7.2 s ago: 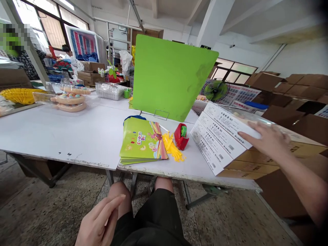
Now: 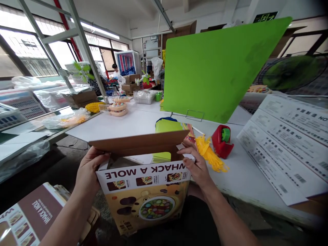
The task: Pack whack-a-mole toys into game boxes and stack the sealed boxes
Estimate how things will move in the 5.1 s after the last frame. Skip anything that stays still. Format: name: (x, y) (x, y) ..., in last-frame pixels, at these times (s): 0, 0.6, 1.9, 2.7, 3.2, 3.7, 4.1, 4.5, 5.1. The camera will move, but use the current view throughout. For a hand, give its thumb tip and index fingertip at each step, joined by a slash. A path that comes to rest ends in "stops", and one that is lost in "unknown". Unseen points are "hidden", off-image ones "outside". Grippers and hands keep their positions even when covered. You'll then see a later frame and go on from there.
Whack A Mole window box: (146, 188) (147, 187) (148, 187) (157, 182) (158, 184) (159, 183) (160, 182) (159, 183) (145, 184)
piece of clear tape: hidden hidden hidden hidden hidden (210, 146) (175, 165) (167, 167) hidden
left hand: (112, 155)/(107, 146) (114, 172)/(117, 156) (114, 164)/(117, 166) (154, 175)/(163, 165) (155, 175)/(164, 165) (157, 172)/(166, 163) (159, 169)/(164, 157) (174, 169)/(163, 152) (143, 172)/(154, 158)
right hand: (182, 158)/(178, 153) (182, 167)/(178, 153) (184, 168)/(181, 162) (229, 139)/(234, 145) unknown

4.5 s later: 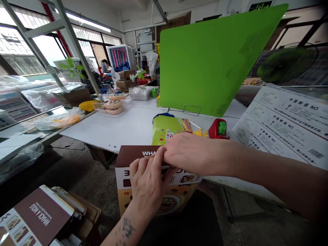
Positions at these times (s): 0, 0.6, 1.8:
Whack A Mole window box: (158, 179) (144, 181) (167, 143)
left hand: (173, 164)/(161, 148) (142, 169)/(152, 154) (122, 174)/(132, 165)
right hand: (173, 163)/(175, 167) (183, 136)/(176, 127) (198, 144)/(211, 131)

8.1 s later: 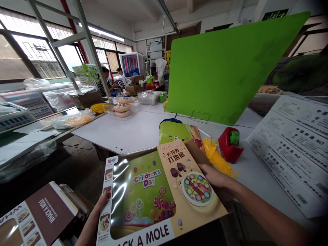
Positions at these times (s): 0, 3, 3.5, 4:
Whack A Mole window box: (158, 191) hidden hidden (176, 163)
green Children's Day card: (142, 190) hidden hidden (160, 161)
whack-a-mole toy in clear blister tray: (121, 109) (142, 112) (145, 116) (142, 102)
whack-a-mole toy in clear blister tray: (122, 114) (146, 120) (145, 125) (145, 125)
left hand: (112, 192)/(117, 187) (143, 129)/(144, 128) (148, 124)/(145, 120) (137, 106)/(136, 105)

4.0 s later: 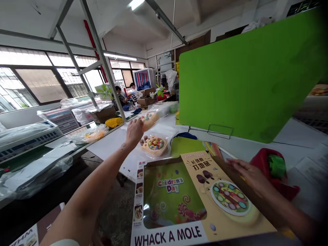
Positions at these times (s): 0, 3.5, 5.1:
Whack A Mole window box: (192, 198) (160, 221) (166, 231)
green Children's Day card: (172, 193) (135, 222) hidden
whack-a-mole toy in clear blister tray: (150, 120) outside (156, 228)
left hand: (144, 126)/(143, 125) (107, 238)/(113, 221) (142, 198)/(140, 159)
right hand: (231, 160)/(226, 161) outside outside/(186, 223)

